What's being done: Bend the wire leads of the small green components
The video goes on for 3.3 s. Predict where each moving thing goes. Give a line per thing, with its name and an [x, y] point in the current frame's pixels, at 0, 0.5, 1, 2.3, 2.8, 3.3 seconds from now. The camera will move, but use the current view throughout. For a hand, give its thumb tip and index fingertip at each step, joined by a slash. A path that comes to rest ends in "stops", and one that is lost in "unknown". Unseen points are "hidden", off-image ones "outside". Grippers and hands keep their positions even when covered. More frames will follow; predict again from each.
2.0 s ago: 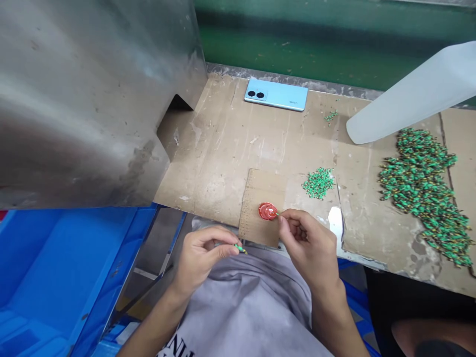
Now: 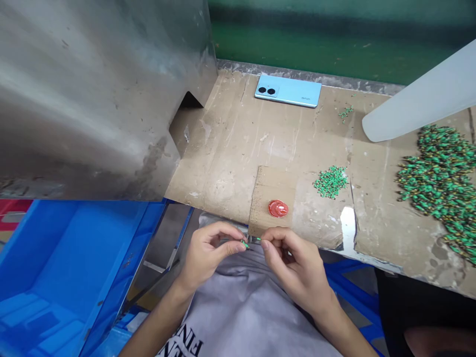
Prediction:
green and gold component: [245, 245] [252, 252] [252, 255] [251, 259] [250, 260] [256, 258]
left hand: [249, 244]/[242, 241] [258, 257]/[252, 249] [261, 260]/[254, 255] [254, 267]/[247, 258] [257, 264]/[251, 262] [254, 260]/[262, 254]
right hand: [264, 240]/[262, 248] [259, 251]/[256, 258] [257, 252]/[253, 259] [253, 269]/[251, 264] [255, 265]/[252, 262] [267, 263]/[256, 265]

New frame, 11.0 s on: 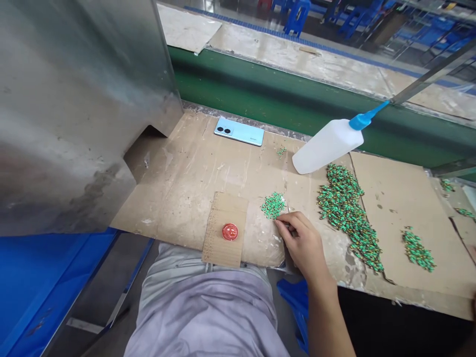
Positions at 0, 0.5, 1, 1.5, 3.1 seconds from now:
handful of green and gold components: hidden hidden hidden [178, 204] [185, 237]
right hand: [278, 221]/[275, 223] [280, 222]/[279, 224] [284, 222]/[288, 221] [278, 231]/[281, 226] [259, 231]/[260, 230]

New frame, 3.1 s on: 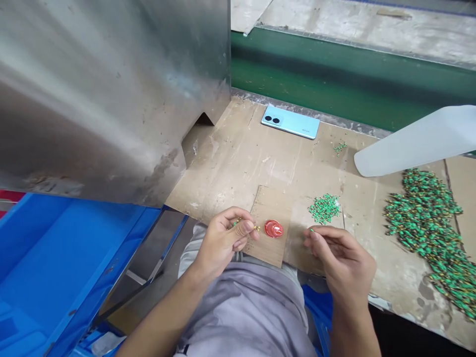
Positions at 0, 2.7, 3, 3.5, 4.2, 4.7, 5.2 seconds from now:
small green piece with wire lead: [309, 230] [290, 231] [286, 231] [285, 232] [284, 235] stops
handful of green and gold components: [237, 225] [171, 252] [226, 239] [230, 233] [236, 238] stops
left hand: [260, 219]/[251, 223] [181, 252]/[191, 242] [259, 240]/[250, 241] [255, 232]/[256, 229] [259, 240]/[256, 237] [262, 243]/[263, 239] [258, 240]/[263, 240]
right hand: [309, 233]/[311, 232] [289, 232]/[292, 237] [285, 233]/[289, 238] [286, 233]/[286, 239] [284, 236]/[282, 240] stops

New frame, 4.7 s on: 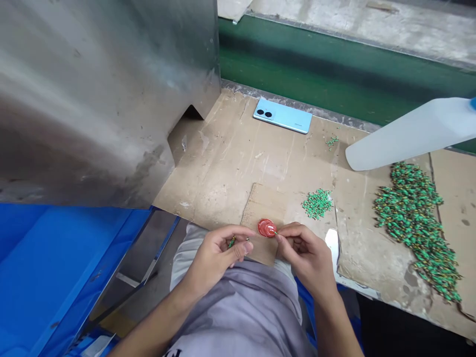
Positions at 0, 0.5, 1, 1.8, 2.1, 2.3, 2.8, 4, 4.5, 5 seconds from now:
small green piece with wire lead: [276, 234] [275, 235] [290, 237] [242, 248] [244, 250] [246, 250] [255, 266] hidden hidden hidden
handful of green and gold components: [231, 242] [230, 242] [229, 244] [217, 260] [218, 258] [218, 257] [212, 258] hidden hidden hidden
green and gold component: hidden hidden hidden [234, 253] [234, 252] [234, 253] [232, 269] [246, 288] [248, 287] [252, 293]
left hand: [255, 242]/[256, 237] [252, 239]/[256, 239] [252, 242]/[248, 242] [236, 257]/[239, 248] [236, 256]/[238, 249] [237, 257]/[240, 250] [240, 275]/[230, 266] [262, 308]/[245, 290] [262, 303]/[244, 289] [264, 311]/[247, 294]
right hand: [277, 236]/[276, 240] [276, 236]/[275, 241] [294, 240]/[290, 243] [248, 251]/[243, 255] [251, 250]/[247, 256] [252, 250]/[248, 255] [256, 267]/[254, 273] [247, 280]/[251, 293] [245, 279]/[252, 290] [248, 282]/[252, 293]

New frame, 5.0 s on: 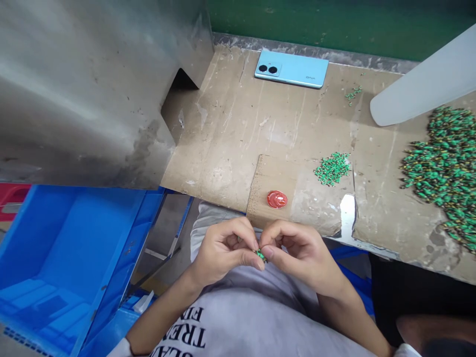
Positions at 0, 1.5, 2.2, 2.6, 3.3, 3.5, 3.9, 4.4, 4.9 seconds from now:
green and gold component: [261, 256] [258, 248] [261, 251] [262, 249] [261, 245] [266, 247] [264, 245] [263, 241] [264, 247]
left hand: [274, 270]/[256, 257] [274, 264]/[263, 249] [262, 254]/[267, 252] [262, 251]/[267, 248] [262, 247]/[264, 248] [268, 254]/[272, 245] [259, 247]/[264, 247] [260, 243]/[261, 245] [275, 260]/[254, 246]
right hand: [257, 247]/[262, 256] [269, 254]/[260, 256] [268, 253]/[262, 256] [268, 249]/[264, 253] [267, 248]/[264, 255] [272, 248]/[270, 255] [270, 247]/[266, 255] stops

